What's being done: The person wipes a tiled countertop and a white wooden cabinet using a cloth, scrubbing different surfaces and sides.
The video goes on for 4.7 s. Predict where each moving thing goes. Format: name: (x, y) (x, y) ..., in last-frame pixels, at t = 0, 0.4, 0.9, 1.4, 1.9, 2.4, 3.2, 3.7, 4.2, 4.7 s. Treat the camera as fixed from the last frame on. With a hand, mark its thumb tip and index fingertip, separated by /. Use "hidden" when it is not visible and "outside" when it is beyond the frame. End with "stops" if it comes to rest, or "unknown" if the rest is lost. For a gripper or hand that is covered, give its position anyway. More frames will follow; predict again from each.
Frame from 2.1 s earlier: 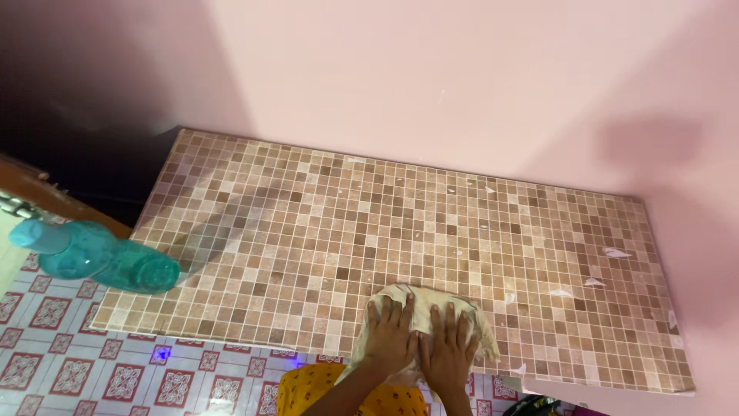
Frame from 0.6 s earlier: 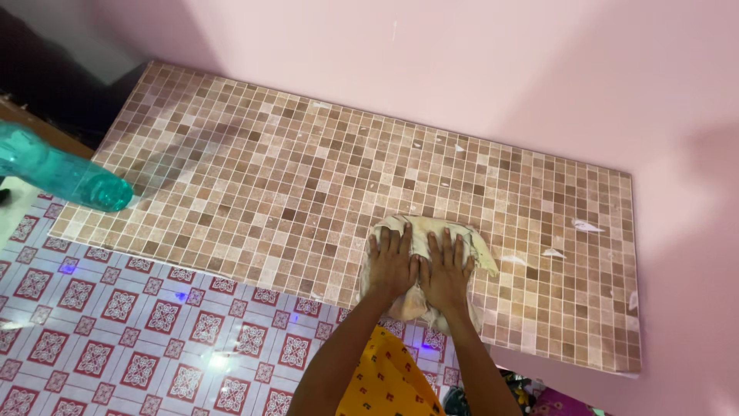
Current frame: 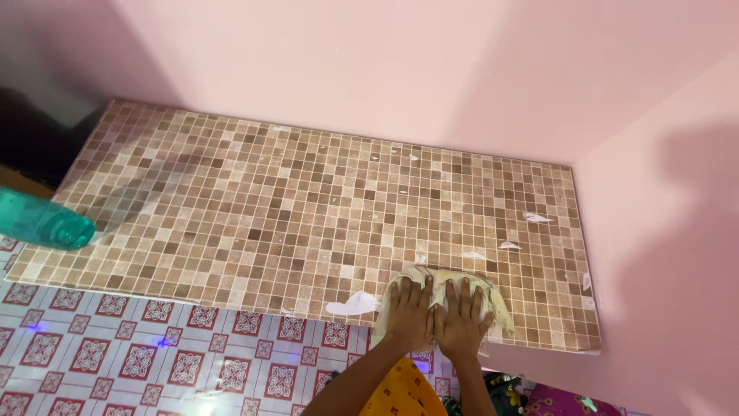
beige cleaning cloth: (439, 303) (468, 233) (464, 188) (464, 202) (493, 291) (530, 293) (532, 205) (382, 246) (261, 296) (156, 283)
left hand: (434, 310)/(428, 277) (464, 228)/(454, 201) (462, 184)/(449, 162) (461, 196)/(441, 174) (488, 291)/(469, 258) (528, 289)/(518, 257) (528, 203)/(516, 176) (380, 250)/(354, 236) (248, 314)/(207, 313) (193, 318)/(162, 320)
right hand: (438, 308)/(450, 282) (465, 227)/(473, 205) (461, 185)/(467, 166) (460, 198)/(463, 178) (493, 290)/(498, 264) (527, 288)/(541, 262) (525, 199)/(531, 176) (375, 243)/(365, 217) (245, 309)/(216, 291) (147, 310)/(110, 302)

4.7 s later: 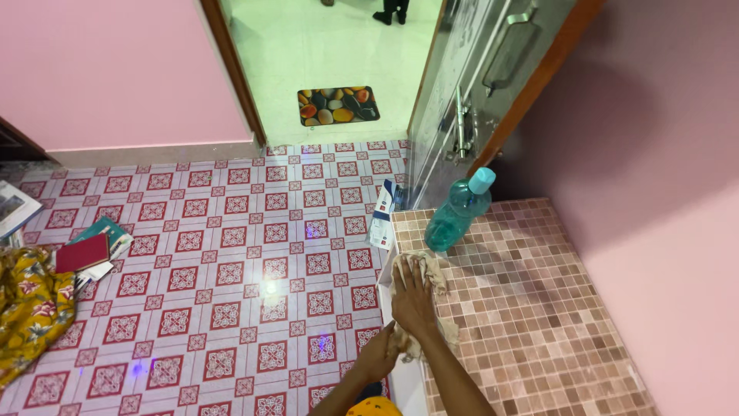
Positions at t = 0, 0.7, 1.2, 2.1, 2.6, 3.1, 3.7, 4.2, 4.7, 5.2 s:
beige cleaning cloth: (420, 296) (397, 215) (420, 373) outside (476, 401) outside (466, 376) (480, 361) outside outside
left hand: (403, 342)/(393, 312) (267, 357)/(255, 358) (381, 367)/(363, 334) outside/(463, 401) outside/(476, 386) outside (457, 408)/(448, 364) (486, 380)/(475, 342) outside outside
right hand: (395, 294)/(396, 267) (376, 212)/(388, 183) (415, 362)/(416, 343) outside outside/(483, 394) outside (458, 409)/(458, 373) (485, 387)/(482, 359) outside outside

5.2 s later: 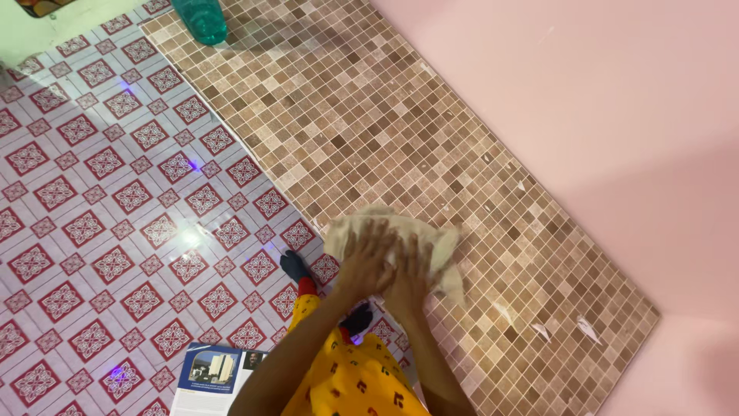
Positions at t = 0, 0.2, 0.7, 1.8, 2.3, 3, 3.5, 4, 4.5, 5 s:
beige cleaning cloth: (393, 245) (364, 230) (487, 379) (387, 296) outside (480, 354) (455, 254) (415, 228) (426, 249) (466, 339)
left hand: (392, 264)/(393, 231) (370, 256)/(359, 221) (470, 403)/(490, 367) (385, 320)/(389, 280) outside/(513, 403) (475, 385)/(487, 345) (453, 275)/(457, 241) (414, 251)/(413, 216) (427, 270)/(425, 234) (456, 361)/(467, 323)
right hand: (385, 264)/(399, 237) (363, 256)/(367, 229) (466, 395)/(490, 378) (378, 318)/(392, 294) outside/(492, 410) (462, 377)/(481, 353) (443, 274)/(456, 251) (404, 254)/(419, 225) (420, 269)/(428, 243) (446, 354)/(469, 333)

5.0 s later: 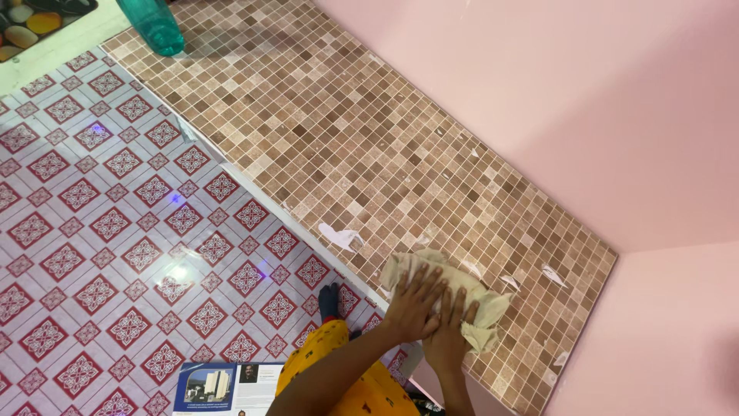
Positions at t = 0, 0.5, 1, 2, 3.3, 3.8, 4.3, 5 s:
beige cleaning cloth: (446, 294) (354, 230) (266, 142) (279, 107) (389, 197) (443, 149) (417, 230) (404, 272)
left hand: (439, 316)/(444, 278) (355, 255)/(344, 220) (270, 160)/(254, 134) (288, 117)/(275, 94) (388, 220)/(391, 187) (442, 164)/(446, 134) (411, 249)/(418, 216) (398, 291)/(409, 255)
right hand: (430, 313)/(448, 288) (354, 258)/(353, 227) (270, 168)/(266, 142) (287, 126)/(284, 104) (385, 214)/(395, 191) (436, 163)/(449, 144) (406, 249)/(422, 229) (398, 288)/(410, 266)

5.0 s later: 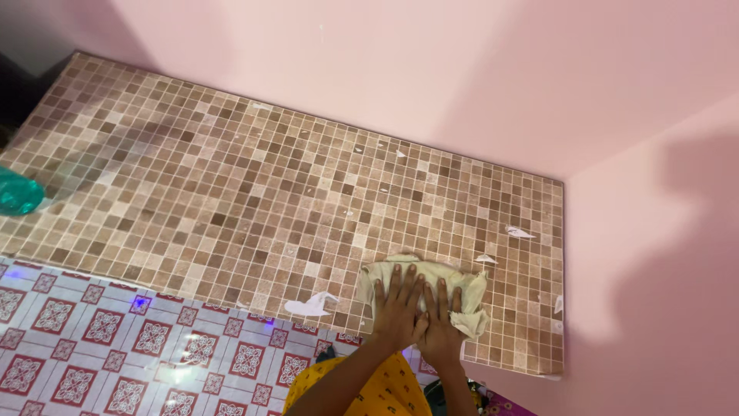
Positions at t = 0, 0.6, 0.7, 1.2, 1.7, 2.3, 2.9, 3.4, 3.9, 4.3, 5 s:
beige cleaning cloth: (423, 296) (451, 199) (453, 190) (455, 213) (497, 336) (516, 258) (519, 207) (507, 252) (433, 356) (366, 345) (328, 335)
left hand: (427, 316)/(419, 276) (459, 216)/(451, 182) (457, 207)/(450, 173) (460, 229)/(450, 196) (497, 364)/(489, 320) (521, 277)/(514, 241) (527, 218)/(517, 192) (512, 270)/(506, 237) (439, 384)/(426, 340) (380, 371)/(357, 333) (347, 352)/(311, 334)
right hand: (425, 313)/(426, 287) (450, 219)/(454, 194) (449, 210)/(456, 183) (451, 231)/(455, 205) (492, 359)/(499, 328) (514, 275)/(522, 253) (522, 219)/(531, 196) (502, 271)/(511, 245) (431, 384)/(435, 346) (380, 367)/(367, 335) (348, 353)/(326, 332)

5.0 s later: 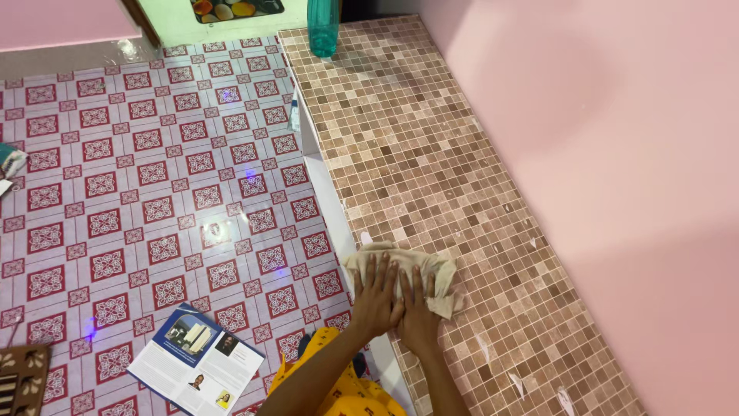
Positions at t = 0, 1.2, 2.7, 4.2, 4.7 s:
beige cleaning cloth: (402, 275) (369, 190) (333, 77) (345, 100) (353, 130)
left hand: (401, 298)/(394, 262) (362, 213)/(352, 183) (331, 97)/(322, 74) (362, 122)/(348, 91) (361, 156)/(354, 123)
right hand: (399, 300)/(402, 272) (360, 211)/(357, 184) (323, 106)/(327, 72) (346, 121)/(353, 101) (343, 156)/(358, 132)

